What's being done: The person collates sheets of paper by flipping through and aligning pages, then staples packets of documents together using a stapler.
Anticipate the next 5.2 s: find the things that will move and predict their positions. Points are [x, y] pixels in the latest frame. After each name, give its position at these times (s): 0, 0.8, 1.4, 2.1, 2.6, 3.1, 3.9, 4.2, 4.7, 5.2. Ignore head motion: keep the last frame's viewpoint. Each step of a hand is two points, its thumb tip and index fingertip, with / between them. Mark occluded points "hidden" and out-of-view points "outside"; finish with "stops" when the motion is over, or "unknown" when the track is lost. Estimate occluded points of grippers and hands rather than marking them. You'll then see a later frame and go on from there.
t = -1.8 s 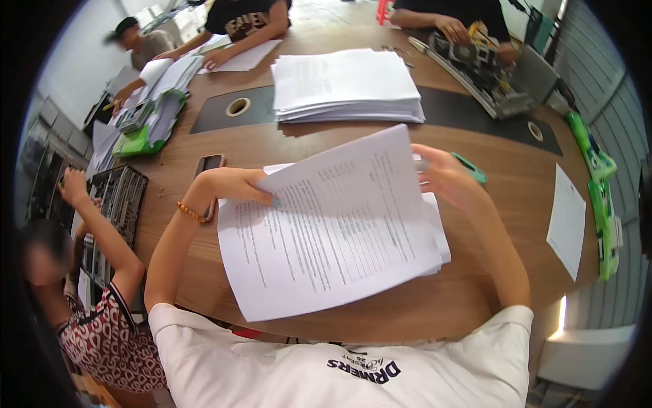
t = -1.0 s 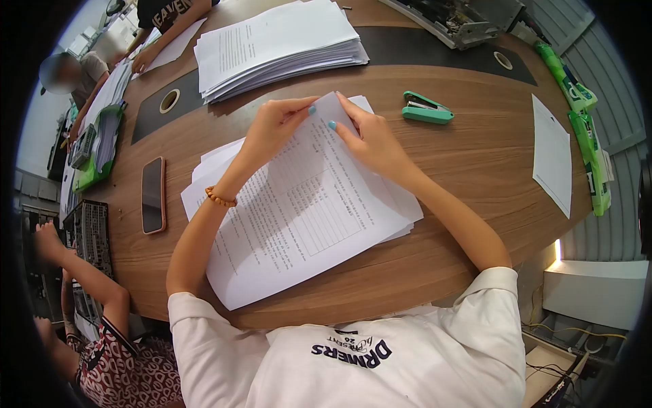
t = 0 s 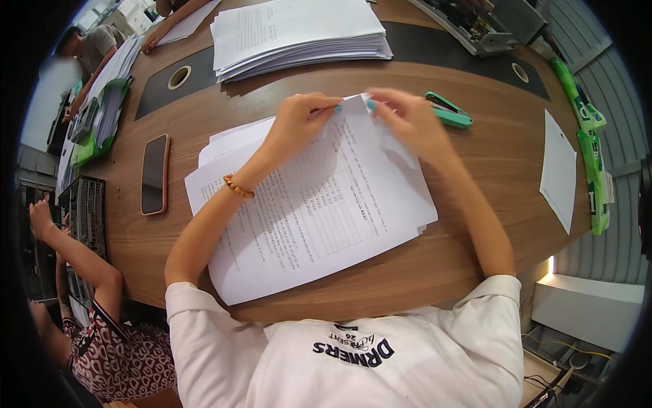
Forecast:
green stapler: [449, 112] [386, 112] [380, 110] [433, 94] hidden hidden [455, 108] stops
packet of printed sheets: [306, 202] [312, 210] [309, 209] [308, 207] [363, 84] [296, 0] [295, 24] stops
packet of printed sheets: hidden hidden hidden hidden hidden [328, 188] [328, 188] [328, 191] [326, 186] [104, 356]
left hand: [331, 111]/[340, 99] [334, 114]/[345, 105] [350, 125]/[351, 106] [343, 118]/[346, 100] [237, 4]/outside [224, 110]/[227, 98] [338, 121]/[329, 101] [346, 127]/[342, 95] [307, 100]/[301, 91] [64, 247]/[59, 240]
right hand: [374, 110]/[372, 94] [394, 127]/[384, 98] [383, 123]/[381, 102] [436, 108]/[436, 84] [423, 74]/[422, 50] [280, 7]/outside [391, 116]/[394, 108] [395, 109]/[398, 100] [395, 95]/[394, 100] [386, 103]/[384, 102]

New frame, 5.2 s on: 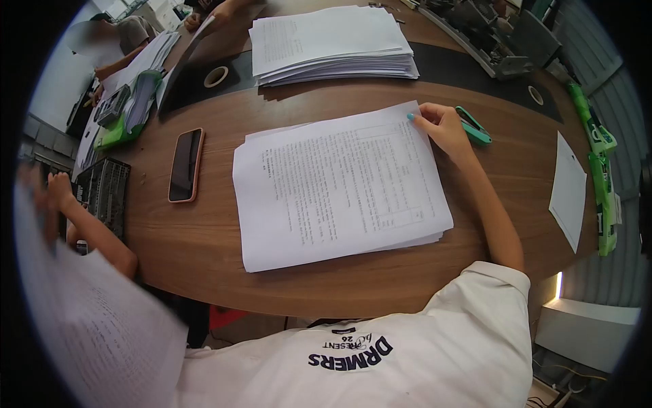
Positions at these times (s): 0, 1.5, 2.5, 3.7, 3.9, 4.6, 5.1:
packet of printed sheets: [107, 331] [153, 333] [325, 212] [295, 232] [313, 212] [324, 212] [156, 296]
left hand: [91, 212]/[87, 205] [66, 252]/[60, 238] [369, 129]/[377, 122] [330, 149]/[351, 119] [348, 138]/[357, 128] [361, 136]/[365, 128] [120, 262]/[101, 211]
right hand: [412, 118]/[410, 117] [406, 147]/[412, 111] [411, 144]/[416, 103] [405, 154]/[406, 133] [410, 147]/[417, 130] [415, 147]/[411, 119] [407, 148]/[422, 126]

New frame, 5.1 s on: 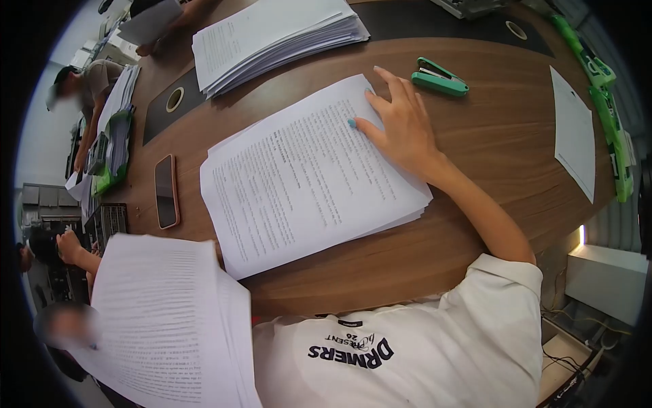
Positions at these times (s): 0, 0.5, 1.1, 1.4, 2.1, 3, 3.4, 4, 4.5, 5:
packet of printed sheets: [168, 316] [262, 200] [197, 272] [155, 325] [295, 188] [148, 131] [167, 46] [230, 47] [205, 42] [237, 50]
left hand: [119, 300]/[96, 263] [243, 143]/[245, 129] [130, 265]/[121, 235] [107, 292]/[94, 273] [284, 112]/[290, 94] unknown
right hand: [361, 121]/[373, 91] [359, 112]/[365, 101] [372, 107]/[378, 80] [360, 125]/[371, 91] [367, 104]/[372, 64] [190, 160]/[182, 98] outside [312, 63]/[312, 32] [300, 41]/[305, 24] [314, 87]/[313, 66]

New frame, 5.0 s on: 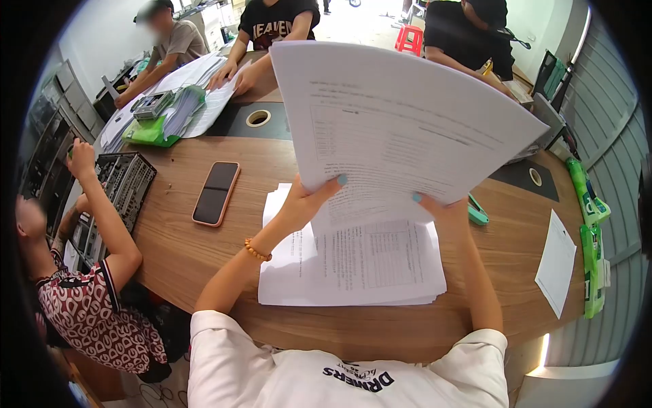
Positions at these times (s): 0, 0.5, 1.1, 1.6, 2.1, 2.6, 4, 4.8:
green stapler: [477, 211] [477, 211] [477, 211] [477, 211] [477, 211] [477, 211] [401, 196] [468, 214]
packet of printed sheets: [387, 138] [397, 128] [353, 218] [325, 259] [329, 264] [331, 271] [335, 274] [351, 223]
left hand: [338, 178]/[344, 169] [342, 185]/[347, 179] [273, 206]/[280, 201] [356, 184]/[363, 176] [362, 185]/[367, 177] [364, 192]/[368, 188] [375, 203]/[376, 192] [337, 128]/[342, 119]
right hand: [417, 191]/[421, 176] [414, 201]/[417, 186] [515, 175]/[449, 154] [379, 211]/[374, 210] [387, 199]/[387, 178] [430, 195]/[439, 171] [404, 206]/[404, 192] [467, 221]/[473, 197]

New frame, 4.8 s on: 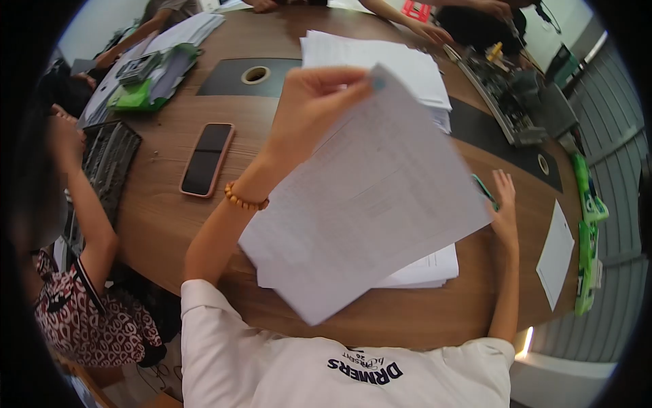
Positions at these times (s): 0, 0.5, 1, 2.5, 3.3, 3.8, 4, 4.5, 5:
packet of printed sheets: [367, 199] [455, 95] [385, 45] [378, 69] stops
packet of printed sheets: hidden [359, 222] [359, 222] [359, 222] [359, 222] [359, 222] [363, 228] [378, 228] [355, 228]
left hand: [373, 91]/[378, 81] [278, 50]/[280, 36] [267, 127]/[275, 119] [417, 193]/[418, 162] [417, 194]/[411, 161] [415, 185]/[414, 151] [413, 173]/[416, 153] [415, 177]/[418, 158] [361, 182]/[360, 178]
right hand: [482, 203]/[490, 180] [511, 93]/[509, 85] [381, 49]/[355, 39] [426, 203]/[442, 175] [439, 192]/[447, 169] [449, 171]/[450, 174] [448, 172]/[448, 171] [452, 173]/[453, 170] [469, 166]/[461, 156]

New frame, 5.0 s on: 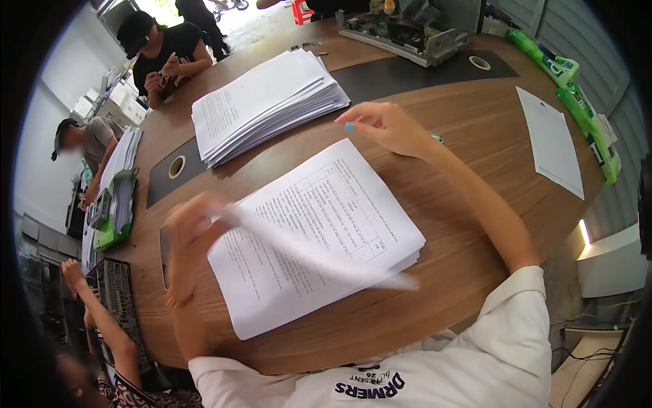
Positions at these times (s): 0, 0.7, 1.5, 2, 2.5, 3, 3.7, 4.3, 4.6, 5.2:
packet of printed sheets: [301, 250] [160, 321] [249, 302] [148, 325] [232, 291] [189, 401] [296, 262] outside [264, 286] [274, 274]
left hand: [230, 220]/[227, 217] [136, 237]/[135, 237] [182, 257]/[179, 247] [84, 269]/[80, 253] [191, 230]/[187, 216] [113, 344]/[110, 337] [276, 202]/[273, 193] [85, 345]/[66, 317] [229, 228]/[227, 218] [258, 214]/[260, 212]
right hand: [350, 126]/[341, 122] [343, 145]/[341, 137] [356, 134]/[350, 132] [356, 145]/[357, 133] [354, 167]/[351, 139] [354, 164]/[356, 148] [344, 130]/[341, 136] [348, 172]/[340, 141] [338, 140]/[338, 134] [341, 145]/[342, 140]

